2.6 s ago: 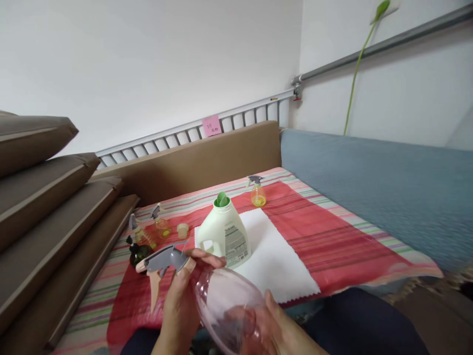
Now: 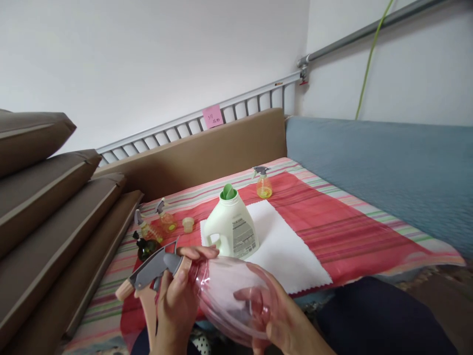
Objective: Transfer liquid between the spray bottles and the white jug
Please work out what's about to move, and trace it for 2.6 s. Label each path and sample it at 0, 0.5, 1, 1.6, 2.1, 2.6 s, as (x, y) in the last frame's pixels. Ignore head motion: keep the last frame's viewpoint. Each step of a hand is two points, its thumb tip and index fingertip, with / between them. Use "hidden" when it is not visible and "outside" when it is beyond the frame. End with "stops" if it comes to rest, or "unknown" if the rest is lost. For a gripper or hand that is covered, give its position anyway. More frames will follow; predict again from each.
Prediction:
pink spray bottle: (223, 296) (225, 303) (224, 301) (227, 308) (230, 316) (226, 306)
left hand: (187, 267)/(195, 260) (192, 270)/(202, 265) (188, 273)/(196, 265) (200, 278)/(205, 269) (196, 288)/(205, 281) (188, 280)/(197, 273)
right hand: (271, 321)/(250, 267) (257, 276)/(230, 312) (274, 302)/(239, 284) (270, 296)/(232, 285) (261, 282)/(231, 315) (263, 281)/(237, 329)

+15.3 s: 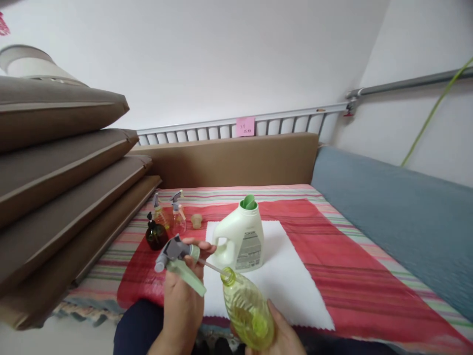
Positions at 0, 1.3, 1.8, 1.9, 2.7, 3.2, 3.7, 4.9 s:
ribbed yellow spray bottle: (248, 309) hidden hidden hidden (341, 214) (334, 205) (328, 203) (325, 199)
grey and green spray head with tube: (180, 256) (190, 244) (215, 243) (218, 242) (236, 246) stops
white jug with green spout: (240, 238) (240, 238) (242, 240) (242, 239) (257, 242) (260, 241) stops
left hand: (190, 252)/(191, 244) (201, 234)/(201, 241) (224, 241)/(218, 224) (225, 241)/(221, 224) (237, 244)/(239, 228) (240, 244)/(245, 226) stops

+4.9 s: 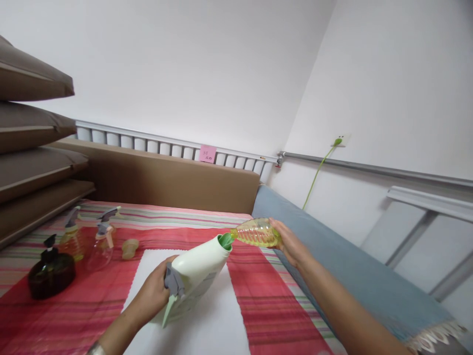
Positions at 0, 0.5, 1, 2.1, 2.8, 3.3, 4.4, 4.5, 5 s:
ribbed yellow spray bottle: (256, 234) (256, 232) (256, 232) (244, 220) (213, 213) (211, 211) (216, 211) (217, 209) (217, 213)
grey and green spray head with tube: (174, 284) (173, 285) (172, 285) (169, 286) (149, 293) (145, 295) (147, 286) stops
white jug with green spout: (197, 275) (196, 275) (195, 276) (191, 275) (172, 279) (166, 279) stops
left hand: (174, 282)/(184, 256) (174, 283)/(184, 256) (173, 284)/(184, 255) (169, 284)/(179, 257) (157, 286)/(161, 266) (150, 291)/(158, 266) (153, 282)/(159, 265) (152, 282)/(159, 264) (151, 287)/(157, 265)
right hand: (269, 220)/(265, 222) (268, 218)/(265, 221) (266, 218)/(263, 219) (248, 209)/(250, 200) (211, 205)/(215, 190) (210, 202)/(215, 189) (218, 202)/(223, 189) (219, 202)/(224, 189) (222, 204)/(227, 192)

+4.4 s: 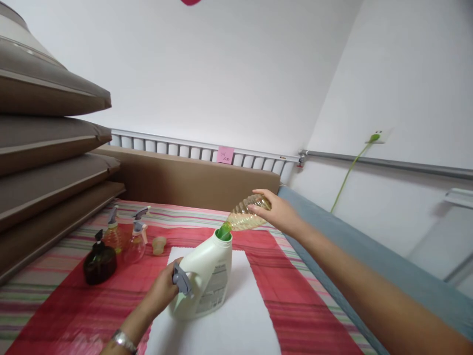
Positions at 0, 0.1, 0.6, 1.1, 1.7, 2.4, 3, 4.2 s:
ribbed yellow spray bottle: (247, 213) (248, 210) (248, 215) (243, 312) (213, 334) (198, 323) (203, 337) outside
grey and green spray head with tube: (182, 281) (181, 281) (180, 280) (123, 270) (89, 296) (136, 315) (132, 309) (135, 303)
left hand: (187, 278)/(191, 262) (186, 278)/(190, 261) (185, 282)/(189, 262) (139, 252)/(147, 243) (119, 264)/(134, 248) (155, 286)/(173, 270) (159, 284)/(172, 297) (158, 285)/(165, 309)
right hand: (250, 205)/(253, 191) (251, 204)/(254, 191) (255, 206)/(257, 194) (259, 292)/(243, 287) (241, 313)/(227, 307) (229, 315)/(218, 299) outside/(220, 308) (215, 343)/outside

